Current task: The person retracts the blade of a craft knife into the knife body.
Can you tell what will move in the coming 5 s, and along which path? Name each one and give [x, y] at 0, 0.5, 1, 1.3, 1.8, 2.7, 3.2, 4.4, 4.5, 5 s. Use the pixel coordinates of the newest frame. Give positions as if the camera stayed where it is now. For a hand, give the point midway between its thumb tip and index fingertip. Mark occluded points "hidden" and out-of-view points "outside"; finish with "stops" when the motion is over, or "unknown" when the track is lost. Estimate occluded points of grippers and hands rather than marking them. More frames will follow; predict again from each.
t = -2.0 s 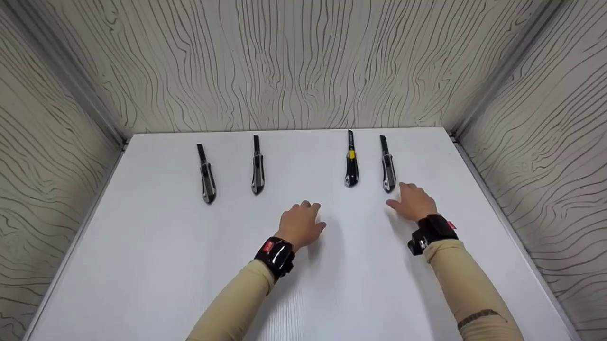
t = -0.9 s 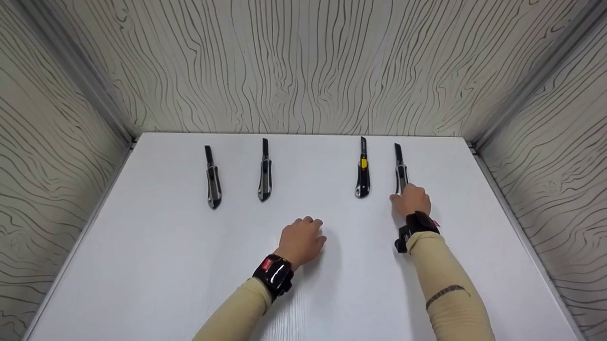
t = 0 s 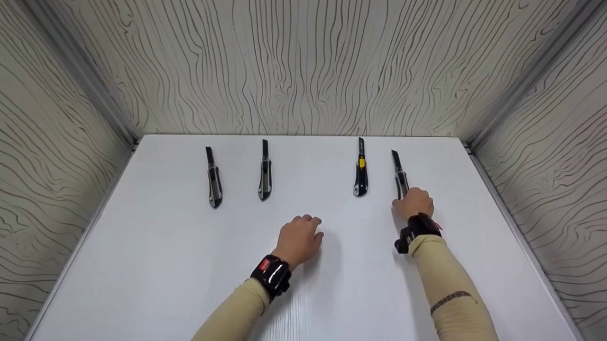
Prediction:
silver and black craft knife: [400, 180] [386, 184] [340, 193] [323, 200] [319, 207] [325, 220] stops
left hand: [327, 236] [338, 236] [340, 228] [338, 225] [332, 232] [330, 243] [333, 253] stops
right hand: [409, 211] [399, 219] [357, 226] [342, 233] [333, 239] [329, 213] stops

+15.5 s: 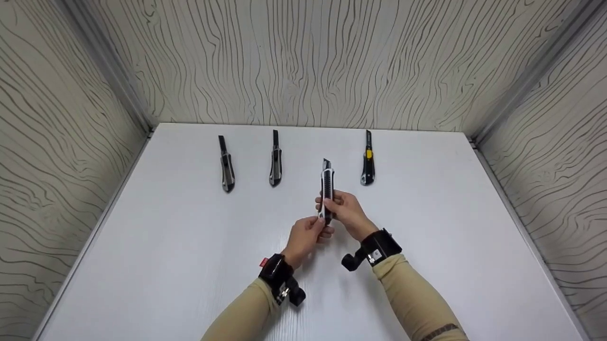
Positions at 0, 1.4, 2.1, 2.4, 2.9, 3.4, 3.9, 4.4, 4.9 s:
silver and black craft knife: [327, 194] [325, 194] [328, 195] [335, 197] [353, 199] [370, 204] [388, 208] [400, 211] [409, 213]
left hand: [334, 228] [332, 228] [337, 232] [344, 234] [361, 236] [377, 240] [390, 240] [377, 238] [366, 236]
right hand: [330, 206] [328, 209] [332, 210] [340, 212] [359, 215] [378, 218] [395, 222] [409, 223] [417, 225]

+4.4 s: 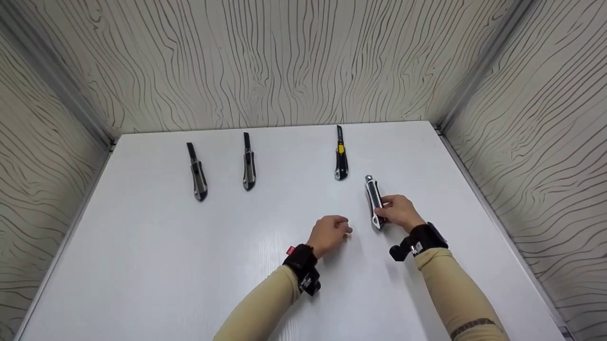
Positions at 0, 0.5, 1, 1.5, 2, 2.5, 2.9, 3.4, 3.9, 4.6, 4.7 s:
silver and black craft knife: [375, 202] [383, 203] [387, 203] stops
black craft knife with yellow slider: [341, 157] [341, 157] [341, 157] [341, 157] [341, 157] [341, 157] [341, 157] [341, 157] [339, 155] [330, 158] [326, 158]
left hand: [354, 231] [343, 230] [341, 231] [341, 232] [330, 229] [310, 222] [299, 220] [294, 218] [292, 218] [299, 214] [301, 212]
right hand: [383, 213] [392, 214] [396, 214] [400, 215] [399, 202] [369, 190] [353, 181] [347, 177] [350, 180] [342, 184] [339, 185]

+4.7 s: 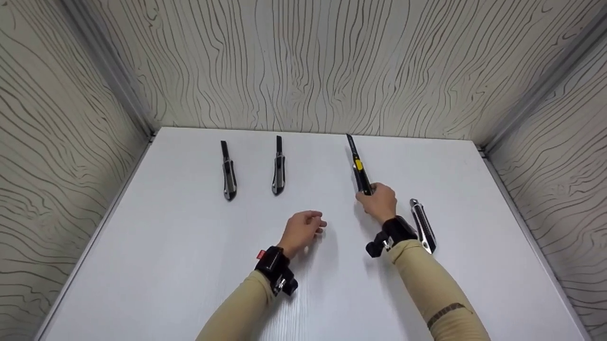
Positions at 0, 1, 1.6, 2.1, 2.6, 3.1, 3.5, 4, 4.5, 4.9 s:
black craft knife with yellow slider: [360, 171] [331, 187] [331, 190] [330, 196] [342, 208] [343, 207] [342, 209] [342, 212] stops
left hand: [328, 224] [344, 214] [344, 218] [339, 224] [346, 235] [346, 238] [347, 247] [348, 252] stops
right hand: [370, 200] [343, 218] [343, 222] [354, 209] [347, 202] [347, 201] [347, 201] [345, 206] stops

